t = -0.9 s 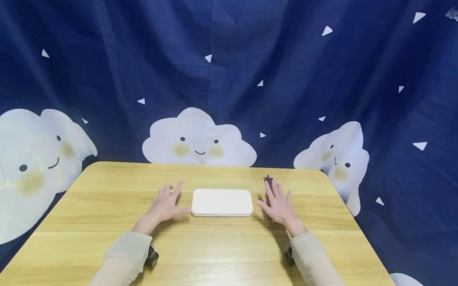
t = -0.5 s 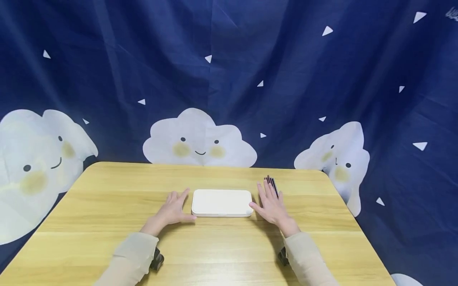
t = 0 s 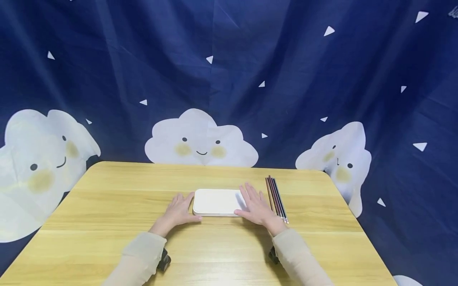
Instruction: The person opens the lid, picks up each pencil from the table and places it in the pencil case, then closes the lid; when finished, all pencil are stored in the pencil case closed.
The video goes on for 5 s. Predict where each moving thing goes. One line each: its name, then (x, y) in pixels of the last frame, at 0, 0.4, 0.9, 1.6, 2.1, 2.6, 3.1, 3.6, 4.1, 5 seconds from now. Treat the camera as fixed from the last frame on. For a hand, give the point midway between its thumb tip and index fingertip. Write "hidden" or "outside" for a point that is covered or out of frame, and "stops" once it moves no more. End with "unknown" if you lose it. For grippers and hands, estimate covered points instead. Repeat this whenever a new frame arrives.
right hand: (236, 199) (226, 206) (223, 206) (231, 212) (229, 209) stops

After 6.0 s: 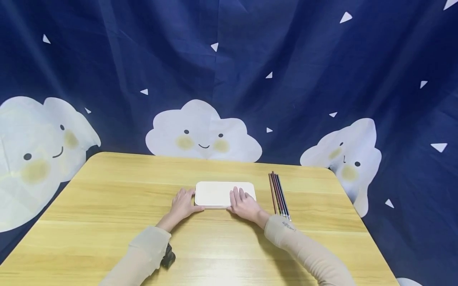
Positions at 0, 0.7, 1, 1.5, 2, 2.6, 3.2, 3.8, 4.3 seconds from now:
right hand: (227, 200) (227, 201) (228, 201) (229, 200) (229, 198) (230, 200) (232, 188) (251, 175) (252, 173)

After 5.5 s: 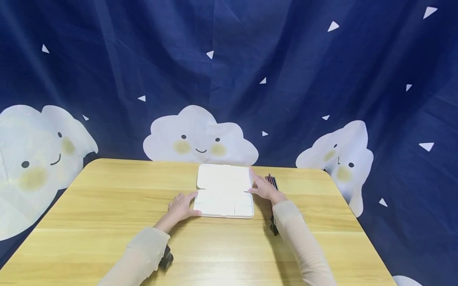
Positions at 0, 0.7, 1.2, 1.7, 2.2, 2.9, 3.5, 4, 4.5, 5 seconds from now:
blue pencil: (281, 201) (281, 201) (281, 201) (281, 201) (281, 201) (285, 200) (284, 200) (286, 199) (281, 187) (269, 186)
right hand: (248, 179) (248, 180) (256, 177) (264, 183) (269, 190) (280, 191) (283, 195) (284, 194) (279, 183) (266, 182)

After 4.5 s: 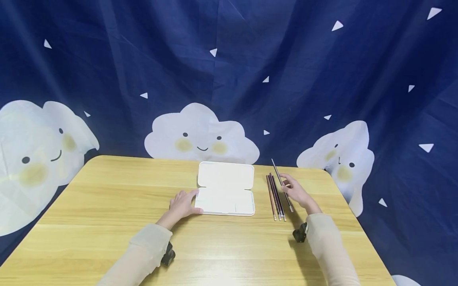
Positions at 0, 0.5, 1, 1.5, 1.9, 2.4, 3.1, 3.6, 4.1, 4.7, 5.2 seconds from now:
blue pencil: (283, 186) (271, 185) (254, 186) (239, 192) (233, 195) (228, 199) (223, 199) stops
right hand: (279, 182) (267, 181) (251, 186) (239, 192) (232, 196) (227, 199) (221, 199) (223, 201) (227, 200) (234, 196) (244, 194)

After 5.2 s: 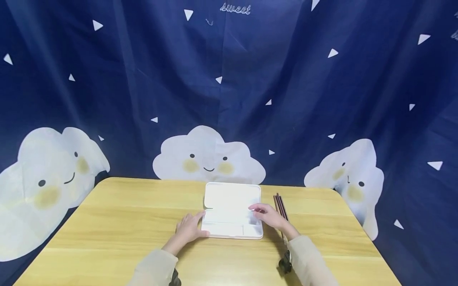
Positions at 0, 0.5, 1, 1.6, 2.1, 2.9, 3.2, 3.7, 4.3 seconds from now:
dark pencil: (286, 216) (286, 216) (286, 216) (286, 216) (288, 217) (290, 217) (292, 217) (294, 218) (294, 208)
right hand: (250, 213) (264, 212) (274, 211) (285, 213) (286, 215) (287, 214) (289, 215) (289, 216) (288, 206)

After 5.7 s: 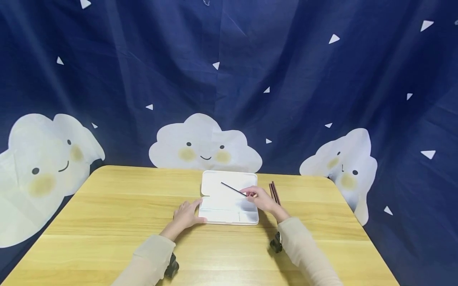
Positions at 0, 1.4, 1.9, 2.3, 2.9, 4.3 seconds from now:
dark pencil: (243, 194) (229, 205) (227, 207) stops
right hand: (242, 196) (229, 208) (226, 209) (226, 209) (224, 207) (252, 204)

